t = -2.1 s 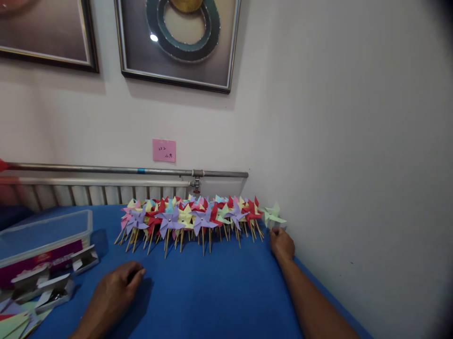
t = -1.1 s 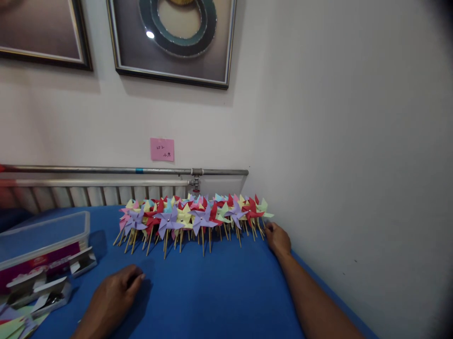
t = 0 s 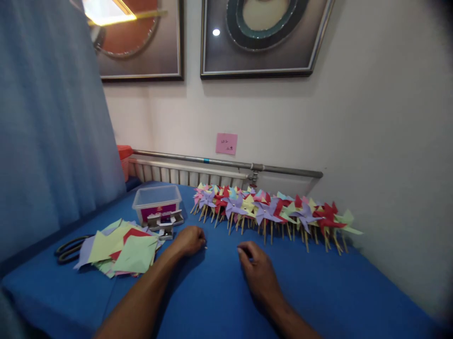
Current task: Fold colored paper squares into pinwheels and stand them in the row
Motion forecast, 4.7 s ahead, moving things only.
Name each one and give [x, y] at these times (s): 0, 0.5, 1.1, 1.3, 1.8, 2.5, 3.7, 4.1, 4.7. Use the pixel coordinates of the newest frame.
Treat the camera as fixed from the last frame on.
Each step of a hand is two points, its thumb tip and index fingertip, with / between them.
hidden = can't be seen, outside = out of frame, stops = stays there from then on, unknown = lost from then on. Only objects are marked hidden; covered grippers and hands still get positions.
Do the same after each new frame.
light green paper square: [137, 254] [149, 247] [143, 252] [143, 249] [143, 250] [139, 249] [227, 236] stops
tiny pin fastener: [206, 248] [182, 250] [182, 250] [182, 250] [182, 250] [182, 250] hidden hidden hidden
left hand: [202, 240]/[205, 242] [149, 241]/[149, 240] [136, 256]/[139, 256] [145, 255]/[138, 240] [140, 251]/[141, 243] [135, 248]/[139, 239] [223, 227]/[217, 231] [223, 228]/[217, 229] [223, 237]/[226, 235]
right hand: [239, 245]/[237, 249] [210, 245]/[208, 252] [209, 246]/[207, 252] [209, 246]/[207, 252] [209, 246]/[207, 252] [208, 246]/[207, 253] [230, 231]/[227, 226] [227, 234]/[225, 232] unknown

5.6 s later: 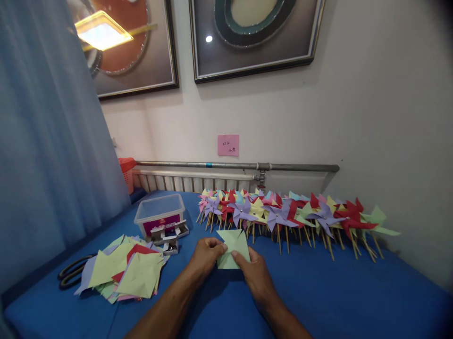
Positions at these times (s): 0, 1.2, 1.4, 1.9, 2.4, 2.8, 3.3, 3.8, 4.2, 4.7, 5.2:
light green paper square: [233, 249] [232, 249] [230, 248] [232, 250] [231, 251] [232, 252] [233, 257] stops
left hand: [230, 244]/[224, 252] [230, 244]/[223, 251] [228, 244]/[222, 250] [231, 246]/[224, 252] [231, 246]/[223, 251] [233, 248]/[224, 252] [233, 251]/[225, 256] [231, 253]/[225, 256] [233, 252]/[225, 256] [234, 249]/[225, 256] [234, 245]/[226, 255]
right hand: [231, 248]/[229, 245] [232, 247]/[229, 246] [233, 246]/[231, 247] [232, 247]/[230, 244] [232, 247]/[230, 244] [231, 248]/[229, 246] [241, 239]/[235, 244] [232, 249]/[236, 247] stops

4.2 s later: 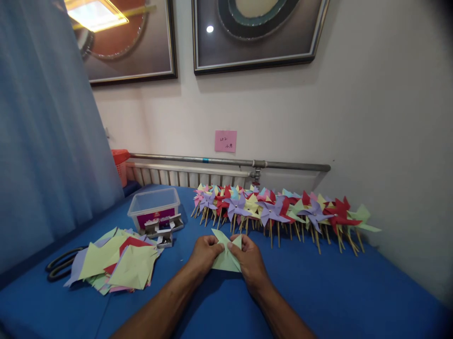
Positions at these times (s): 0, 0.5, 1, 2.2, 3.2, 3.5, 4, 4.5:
left hand: [227, 245]/[219, 249] [228, 242]/[219, 249] [228, 238]/[220, 248] [226, 242]/[220, 246] [223, 236]/[218, 247] [220, 237]/[216, 250] [226, 241]/[220, 247] [227, 243]/[217, 247]

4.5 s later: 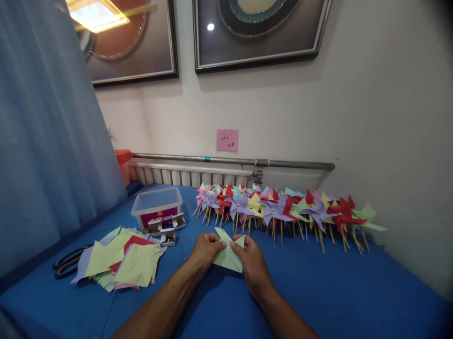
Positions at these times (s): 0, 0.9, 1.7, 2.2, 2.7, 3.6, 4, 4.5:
light green paper square: [229, 250] [230, 251] [229, 250] [233, 247] [234, 247] [227, 249] [228, 251] [221, 238]
left hand: [229, 242]/[220, 246] [232, 238]/[223, 245] [230, 238]/[223, 246] [229, 243]/[226, 244] [227, 244]/[227, 244] [231, 243]/[221, 245] [231, 243]/[221, 247] [220, 230]/[212, 235]

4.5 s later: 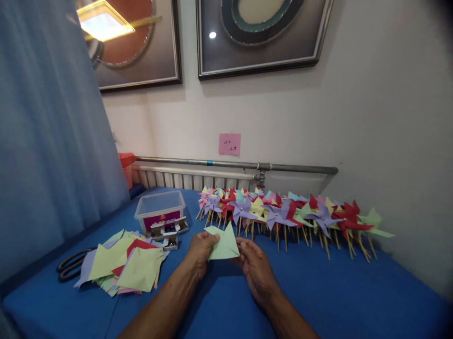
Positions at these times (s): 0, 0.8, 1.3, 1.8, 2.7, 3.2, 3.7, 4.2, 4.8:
light green paper square: [224, 243] [227, 247] [229, 248] [228, 249] [229, 252] [229, 253] [231, 254] [230, 253] [222, 244]
left hand: [223, 234]/[215, 239] [228, 241]/[220, 245] [229, 244]/[225, 247] [225, 243]/[223, 248] [232, 245]/[224, 249] [233, 245]/[223, 250] [236, 245]/[226, 250] [233, 247]/[224, 250] [221, 237]/[212, 240]
right hand: [239, 239]/[233, 241] [230, 246]/[230, 240] [231, 243]/[232, 242] [227, 245]/[229, 240] [233, 240]/[233, 246] [229, 242]/[233, 240] [232, 242]/[236, 239] [231, 243]/[235, 240] [228, 254]/[231, 233]

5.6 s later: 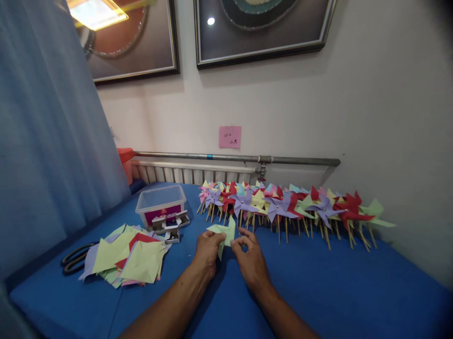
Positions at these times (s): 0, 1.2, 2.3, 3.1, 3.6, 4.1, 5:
light green paper square: [224, 235] [230, 240] [245, 236] [244, 236] [243, 237] [241, 236] [235, 239]
left hand: [227, 233]/[222, 235] [234, 239]/[229, 240] [208, 244]/[211, 247] [212, 247]/[214, 250] [213, 245]/[214, 248] [230, 237]/[228, 240] [234, 238]/[226, 243]
right hand: [232, 239]/[233, 248] [230, 238]/[233, 230] [244, 233]/[249, 229] [245, 234]/[249, 230] [243, 235]/[247, 232] [241, 233]/[244, 230] [232, 238]/[236, 233]

